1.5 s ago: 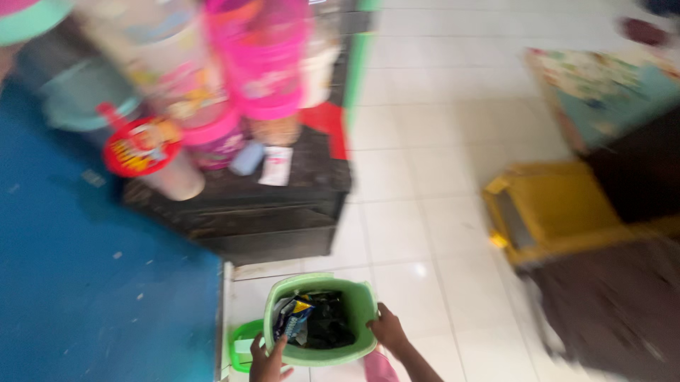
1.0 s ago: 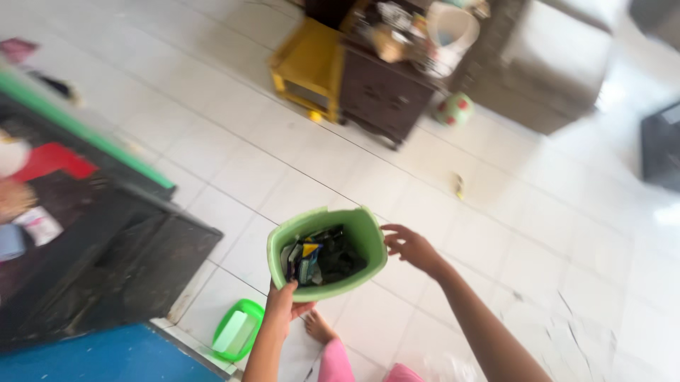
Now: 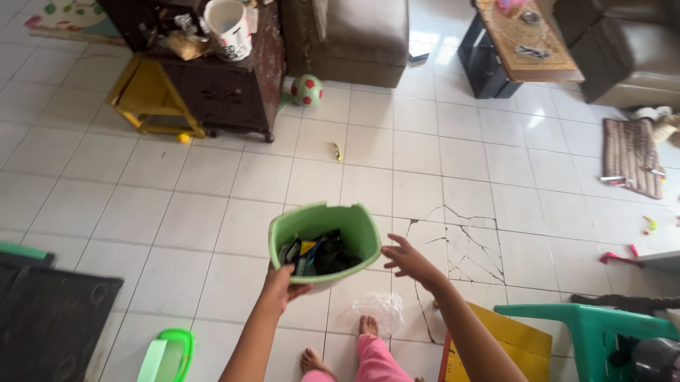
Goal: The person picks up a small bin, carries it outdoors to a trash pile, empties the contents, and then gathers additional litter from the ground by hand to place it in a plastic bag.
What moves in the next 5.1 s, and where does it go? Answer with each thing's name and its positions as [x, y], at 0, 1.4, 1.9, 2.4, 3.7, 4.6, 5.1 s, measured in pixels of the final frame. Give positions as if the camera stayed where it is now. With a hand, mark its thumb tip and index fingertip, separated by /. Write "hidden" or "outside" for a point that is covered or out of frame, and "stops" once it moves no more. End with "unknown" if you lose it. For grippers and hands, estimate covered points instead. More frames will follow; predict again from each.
light green plastic bin: [324, 246] [115, 92] outside outside outside outside outside
crumpled clear plastic bag: [377, 312] [186, 150] [47, 127] outside outside outside outside
left hand: [292, 266]/[287, 257] [71, 114]/[73, 114] outside outside outside outside outside
right hand: [384, 249]/[390, 235] [88, 121]/[106, 128] outside outside outside outside outside

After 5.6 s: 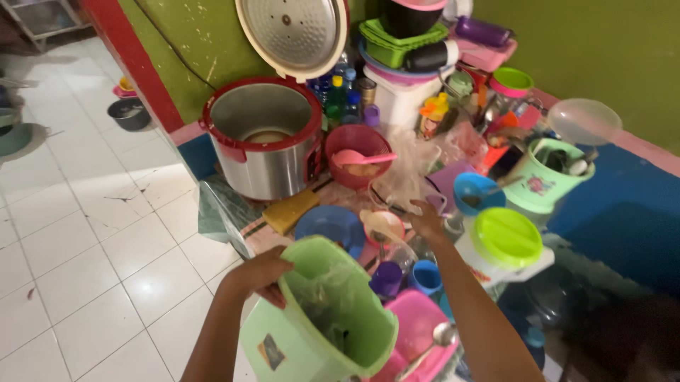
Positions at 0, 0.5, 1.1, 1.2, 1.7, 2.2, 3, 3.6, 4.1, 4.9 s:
light green plastic bin: [319, 316] [317, 308] [315, 330] [311, 326] [273, 355] [112, 363] [30, 235] [78, 107] [207, 53] outside
translucent whitish plastic bag: [406, 170] [426, 166] [332, 265] [326, 289] [258, 327] [135, 347] [45, 241] [90, 110] [219, 52] outside
left hand: [292, 265]/[293, 254] [285, 277]/[281, 264] [276, 279]/[273, 264] [273, 280]/[273, 266] [212, 329]/[221, 312] [30, 373]/[43, 349] outside [20, 87]/[36, 101] [170, 31]/[178, 35] outside
right hand: [404, 217]/[413, 200] [445, 164]/[454, 160] [317, 336]/[308, 335] [310, 362]/[300, 356] [285, 307]/[263, 273] outside [106, 249]/[113, 201] [95, 123]/[117, 113] [224, 67]/[247, 72] outside

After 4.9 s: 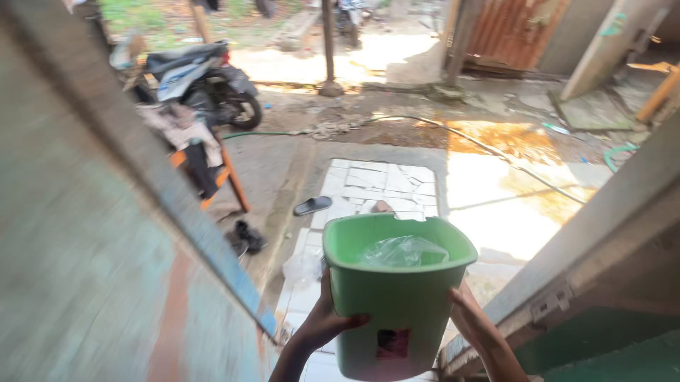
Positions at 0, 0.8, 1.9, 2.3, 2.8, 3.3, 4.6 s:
light green plastic bin: [396, 292] [399, 155] [383, 134] [347, 130] [307, 129] [329, 106] [349, 65]
translucent whitish plastic bag: [404, 253] [406, 140] [389, 118] [351, 115] [311, 115] [335, 90] [344, 51]
left hand: [365, 320]/[336, 259] [375, 162]/[368, 141] [375, 145]/[359, 135] [343, 139]/[323, 131] [299, 135]/[275, 129] [322, 107]/[305, 104] [345, 62]/[327, 73]
right hand: [458, 289]/[442, 265] [430, 160]/[437, 161] [476, 164]/[478, 165] [433, 133]/[419, 136] [370, 115]/[363, 115] [376, 116]/[372, 118] outside

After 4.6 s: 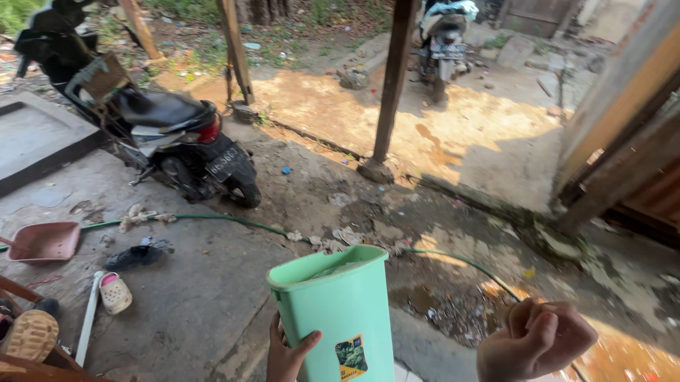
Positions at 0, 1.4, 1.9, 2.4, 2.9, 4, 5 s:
light green plastic bin: [335, 316] [150, 102] [182, 63] [181, 45] [155, 19] [128, 1] outside
translucent whitish plastic bag: [338, 270] [137, 80] [170, 42] [166, 25] [137, 3] outside outside
left hand: [316, 329]/[281, 312] [145, 109]/[108, 116] [175, 63]/[150, 71] [176, 45]/[154, 54] [159, 24]/[134, 29] outside/[117, 9] outside/[24, 7]
right hand: [544, 311]/[545, 314] [189, 56]/[203, 16] [218, 33]/[219, 34] outside outside outside outside

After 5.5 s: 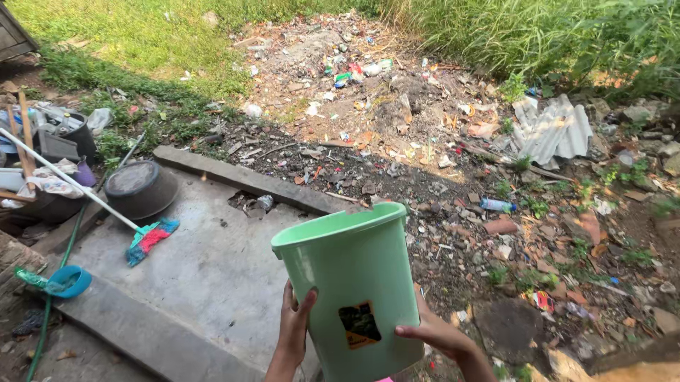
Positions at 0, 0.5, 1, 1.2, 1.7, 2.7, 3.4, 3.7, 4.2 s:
light green plastic bin: [351, 289] [338, 141] [302, 74] [305, 53] [322, 23] [333, 27] [339, 44] stops
left hand: [314, 288]/[301, 273] [310, 132]/[302, 136] [282, 68]/[278, 77] [285, 47]/[281, 56] [298, 31]/[300, 36] [313, 23]/[314, 28] [320, 38]/[320, 43] [317, 36]/[317, 40] [314, 33]/[314, 38]
right hand: [400, 329]/[406, 283] [362, 150]/[373, 141] [314, 79]/[331, 76] [317, 53]/[332, 58] [327, 26]/[342, 24] [332, 24]/[346, 32] [339, 39]/[351, 50] stops

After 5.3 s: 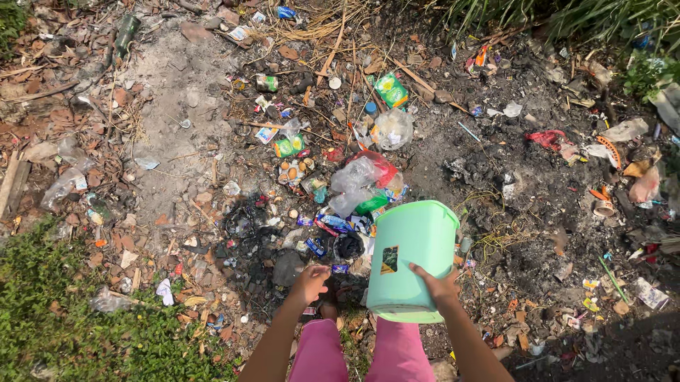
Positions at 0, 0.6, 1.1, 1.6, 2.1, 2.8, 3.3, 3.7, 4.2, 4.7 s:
light green plastic bin: [412, 261] [430, 302] outside outside outside outside outside outside outside outside
left hand: [327, 273]/[326, 270] [333, 296]/[333, 288] [387, 329]/[399, 343] outside outside outside outside outside outside outside
right hand: [412, 269]/[457, 270] [427, 322]/[473, 307] outside outside outside outside outside outside outside outside

